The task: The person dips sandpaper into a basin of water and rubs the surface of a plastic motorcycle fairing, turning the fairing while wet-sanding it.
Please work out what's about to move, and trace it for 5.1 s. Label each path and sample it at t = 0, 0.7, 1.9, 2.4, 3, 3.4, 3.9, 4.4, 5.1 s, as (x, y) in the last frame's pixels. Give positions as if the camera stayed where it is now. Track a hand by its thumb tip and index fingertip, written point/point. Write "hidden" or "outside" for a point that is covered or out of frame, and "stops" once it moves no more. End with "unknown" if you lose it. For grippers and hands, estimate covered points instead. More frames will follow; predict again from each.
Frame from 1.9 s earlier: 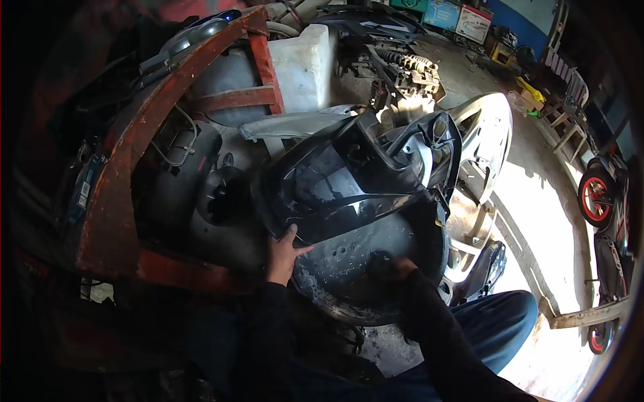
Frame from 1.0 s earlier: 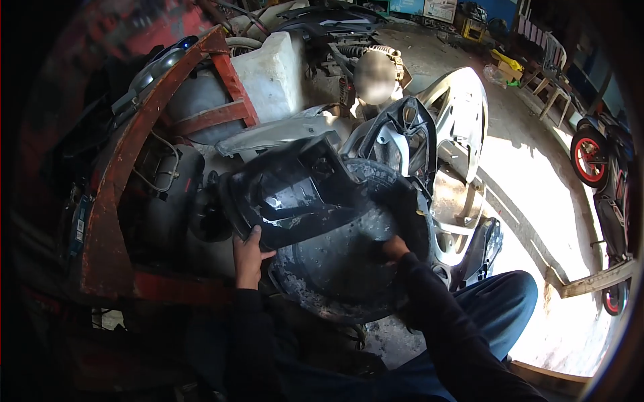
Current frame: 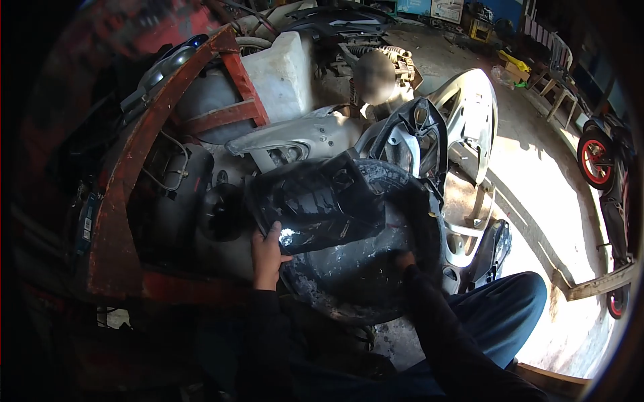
black plastic motorcycle fairing: (314, 204) (315, 202) (311, 177) (349, 197) (352, 203) (359, 206) (360, 205) (325, 178) (318, 197)
small piece of sandpaper: (393, 261) (371, 211) (374, 213) (362, 240) (370, 253) (379, 244) (388, 251) (378, 216) (352, 248)
left hand: (278, 221)/(276, 219) (283, 215)/(280, 212) (313, 244)/(313, 232) (320, 247)/(340, 241) (350, 250)/(361, 244) (360, 262)/(368, 256) (357, 260)/(365, 254) (290, 244)/(284, 232) (287, 173)/(276, 175)
right hand: (392, 258)/(393, 255) (383, 210)/(372, 202) (383, 214)/(379, 201) (373, 235)/(362, 226) (384, 253)/(375, 248) (389, 250)/(380, 240) (399, 250)/(388, 245) (384, 224)/(380, 218) (360, 249)/(357, 240)

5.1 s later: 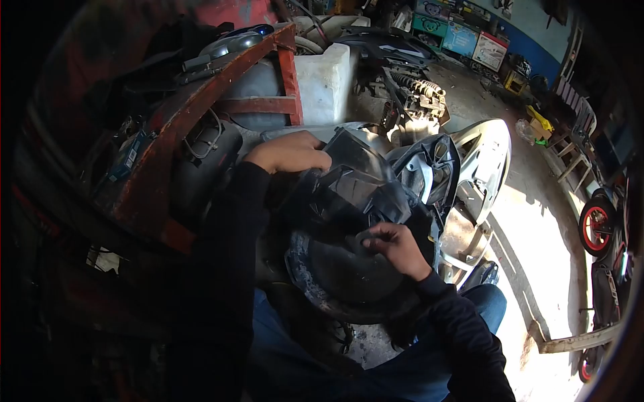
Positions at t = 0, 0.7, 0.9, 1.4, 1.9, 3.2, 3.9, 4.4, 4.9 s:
black plastic motorcycle fairing: (347, 191) (354, 181) (363, 204) (353, 209) (347, 194) (358, 217) (363, 205) (370, 207) (369, 204)
small piece of sandpaper: (361, 242) (403, 228) (399, 232) (396, 226) (403, 245) (364, 173) (344, 186) (347, 184) (354, 181)
left hand: (330, 165)/(316, 165) (364, 119)/(346, 108) (385, 158)/(360, 147) (326, 183)/(323, 180) (308, 160)/(312, 152) (338, 174)/(342, 186) (331, 169)/(333, 185) (332, 170)/(332, 189) (330, 168)/(328, 191)
right hand: (368, 244)/(367, 237) (408, 223)/(407, 221) (403, 229)/(405, 224) (399, 223)/(399, 220) (407, 237)/(407, 234) (368, 193)/(362, 174) (350, 205)/(341, 187) (354, 201)/(345, 184) (358, 199)/(351, 183)

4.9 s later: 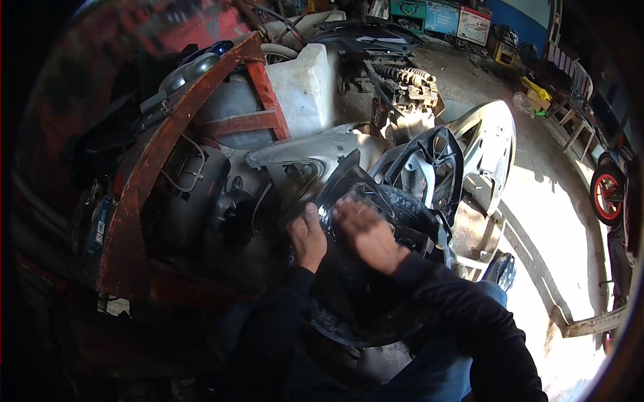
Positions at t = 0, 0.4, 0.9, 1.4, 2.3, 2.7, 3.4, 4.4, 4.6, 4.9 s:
black plastic motorcycle fairing: (360, 233) (362, 231) (361, 232) (351, 231) (346, 248) (348, 248) (353, 246) (355, 248) stops
small piece of sandpaper: (340, 208) (340, 207) (331, 214) (373, 189) (344, 216) (345, 215) (355, 223) (353, 221) (358, 230) (350, 223)
left hand: (308, 202)/(313, 222) (312, 199)/(316, 217) (313, 198)/(317, 216) (308, 196)/(306, 217) (315, 198)/(312, 217) (319, 204)/(320, 209) (344, 230)/(338, 217) (333, 221)/(321, 214) (335, 221)/(325, 206) (337, 222)/(334, 208)
right hand: (348, 228)/(337, 210) (347, 229)/(339, 210) (341, 228)/(334, 211) (386, 189)/(383, 170) (364, 232)/(348, 229) (354, 219)/(351, 191) (367, 218)/(347, 204) (369, 225)/(360, 194) (365, 227)/(354, 200) (354, 219)/(350, 205)

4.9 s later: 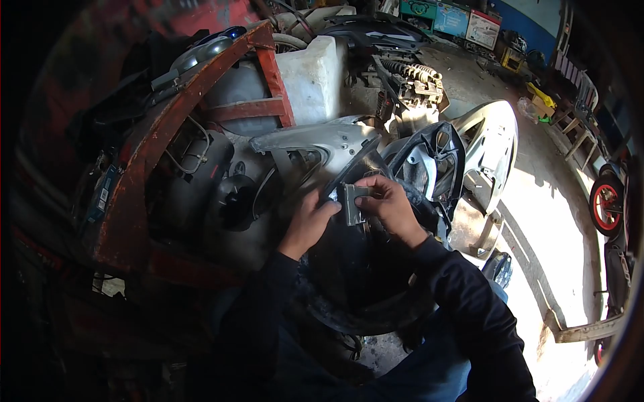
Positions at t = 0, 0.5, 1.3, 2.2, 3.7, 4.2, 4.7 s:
black plastic motorcycle fairing: (360, 229) (357, 231) (351, 224) (352, 212) (351, 220) stops
small piece of sandpaper: (353, 204) (344, 205) (370, 167) (326, 205) (333, 198) (346, 174) (351, 171)
left hand: (341, 201)/(339, 189) (342, 207)/(339, 200) (323, 182)/(324, 194) (311, 174)/(320, 190) (307, 175)/(316, 186) (309, 178)/(316, 196) (308, 180)/(314, 198)
right hand: (357, 200)/(355, 186) (353, 204)/(363, 186) (373, 186)/(371, 172) (336, 228)/(325, 212) (338, 218)/(331, 203) (346, 197)/(340, 180) (358, 184)/(351, 168)

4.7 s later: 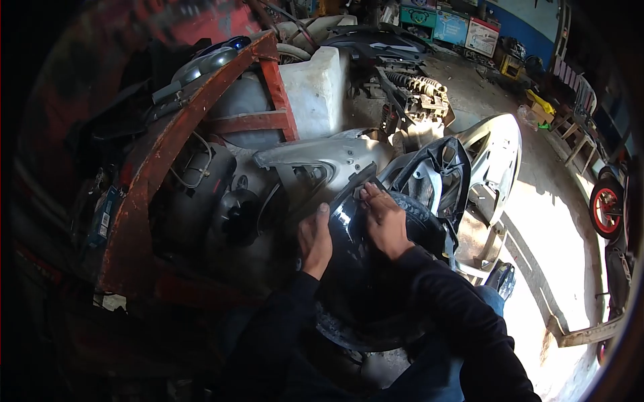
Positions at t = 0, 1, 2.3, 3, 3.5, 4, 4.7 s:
small piece of sandpaper: (363, 193) (359, 201) (339, 223) (355, 213) (346, 215) (355, 204) (358, 194)
right hand: (371, 206)/(364, 190) (362, 225)/(355, 210) (343, 248)/(333, 237) (358, 236)/(349, 219) (350, 239)/(343, 225) (359, 223)/(354, 207) (359, 220)/(352, 202)

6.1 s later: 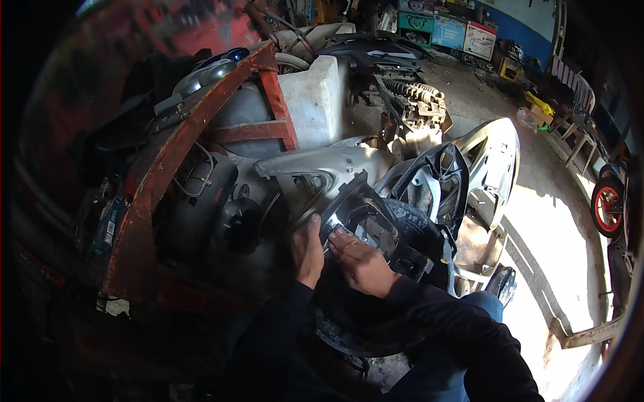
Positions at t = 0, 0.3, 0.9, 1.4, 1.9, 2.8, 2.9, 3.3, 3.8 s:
small piece of sandpaper: (334, 236) (336, 232) (353, 204) (353, 204) (349, 215) (333, 236) (351, 206) (335, 239) (334, 254)
left hand: (311, 215)/(323, 225) (315, 213)/(327, 225) (322, 212)/(335, 220) (323, 209)/(337, 219) (320, 213)/(334, 213) (320, 211)/(333, 210) (325, 210)/(341, 211) (322, 210)/(338, 212) (321, 208)/(332, 223)
right hand: (345, 259)/(335, 247) (345, 255)/(333, 242) (360, 226)/(353, 209) (359, 226)/(351, 210) (352, 237)/(343, 222) (343, 258)/(332, 247) (359, 228)/(350, 209) (350, 263)/(337, 250) (350, 269)/(339, 257)

